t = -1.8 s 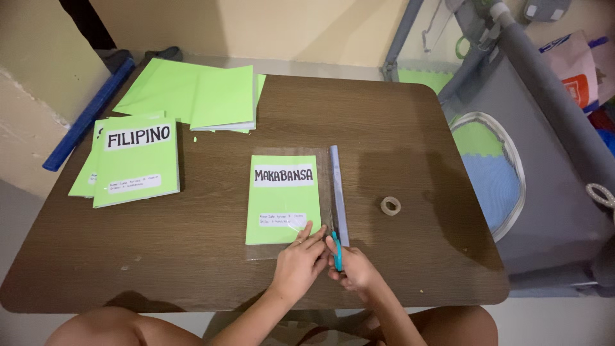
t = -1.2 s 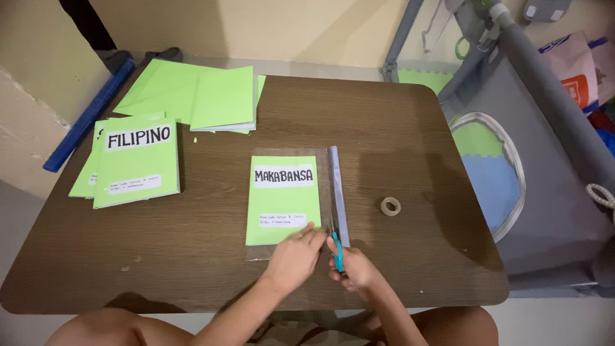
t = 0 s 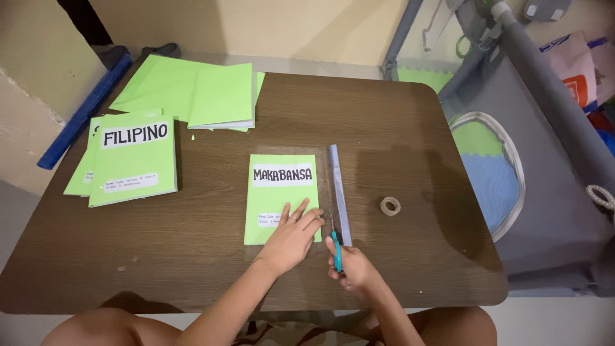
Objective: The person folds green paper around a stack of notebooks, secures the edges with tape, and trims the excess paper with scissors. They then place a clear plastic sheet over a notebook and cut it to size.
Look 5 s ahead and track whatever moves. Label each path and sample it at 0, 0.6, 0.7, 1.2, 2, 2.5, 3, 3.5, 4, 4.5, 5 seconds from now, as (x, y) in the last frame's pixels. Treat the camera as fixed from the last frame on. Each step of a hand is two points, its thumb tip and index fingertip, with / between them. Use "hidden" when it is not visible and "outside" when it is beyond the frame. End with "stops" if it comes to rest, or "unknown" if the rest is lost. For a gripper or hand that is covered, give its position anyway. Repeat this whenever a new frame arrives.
teal-handled scissors: (334, 237) (334, 233) (334, 231) (334, 226) (333, 214) (333, 210) (333, 206) (332, 202) (333, 197) stops
left hand: (310, 236)/(321, 223) (309, 236)/(320, 223) (310, 236)/(320, 222) (309, 237)/(319, 221) (309, 237)/(321, 221) (309, 236)/(319, 221) (310, 236)/(321, 221) (309, 238)/(318, 223) (309, 239)/(319, 224) (310, 243)/(333, 230) (306, 240)/(342, 230)
right hand: (328, 237)/(331, 261) (327, 231)/(333, 258) (327, 229)/(332, 255) (327, 226)/(330, 250) (328, 214)/(331, 239) (327, 210)/(331, 235) (326, 204)/(331, 229) (326, 200)/(331, 225) (326, 196)/(331, 219) stops

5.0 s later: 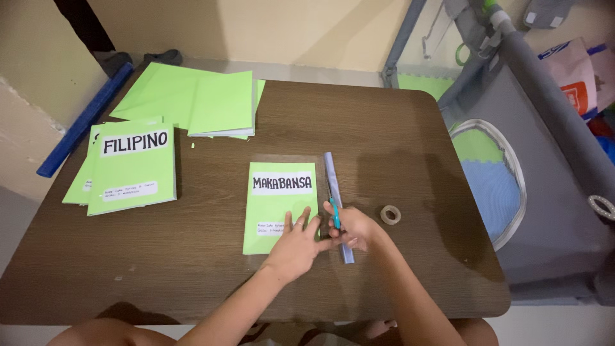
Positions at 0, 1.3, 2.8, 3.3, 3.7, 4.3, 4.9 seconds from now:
teal-handled scissors: (332, 203) (331, 199) (319, 182) (316, 175) (315, 167) (318, 162) (333, 180)
right hand: (325, 202)/(333, 226) (325, 198)/(331, 222) (323, 185)/(329, 207) (321, 181)/(328, 203) (321, 175)/(327, 198) (320, 169)/(327, 190) (335, 202)/(350, 196)

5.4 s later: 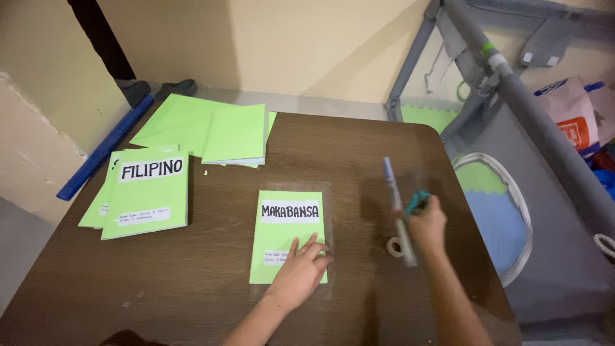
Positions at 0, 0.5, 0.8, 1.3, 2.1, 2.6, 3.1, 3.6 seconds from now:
teal-handled scissors: (412, 205) (414, 202) (393, 214) (393, 238) stops
pale lavender roll of plastic cover: (399, 210) (423, 223) stops
green MAKABANSA notebook: (289, 235) (289, 235) (289, 235) (293, 236) (297, 227) (302, 216) stops
clear plastic cover sheet: (293, 238) (293, 238) (293, 238) (296, 239) (303, 231) (308, 220) stops
left hand: (320, 271)/(332, 260) (323, 260)/(332, 245) (261, 235)/(251, 212) (263, 243)/(256, 229) (269, 247)/(270, 220) (281, 242)/(278, 207) (277, 243)/(277, 207) (276, 243)/(275, 208)
right hand: (398, 212)/(417, 206) (410, 217)/(427, 207) (397, 225)/(407, 211) (330, 233)/(344, 230) (338, 213)/(338, 212) (353, 186)/(350, 179) (351, 188)/(348, 172) (361, 177)/(352, 173)

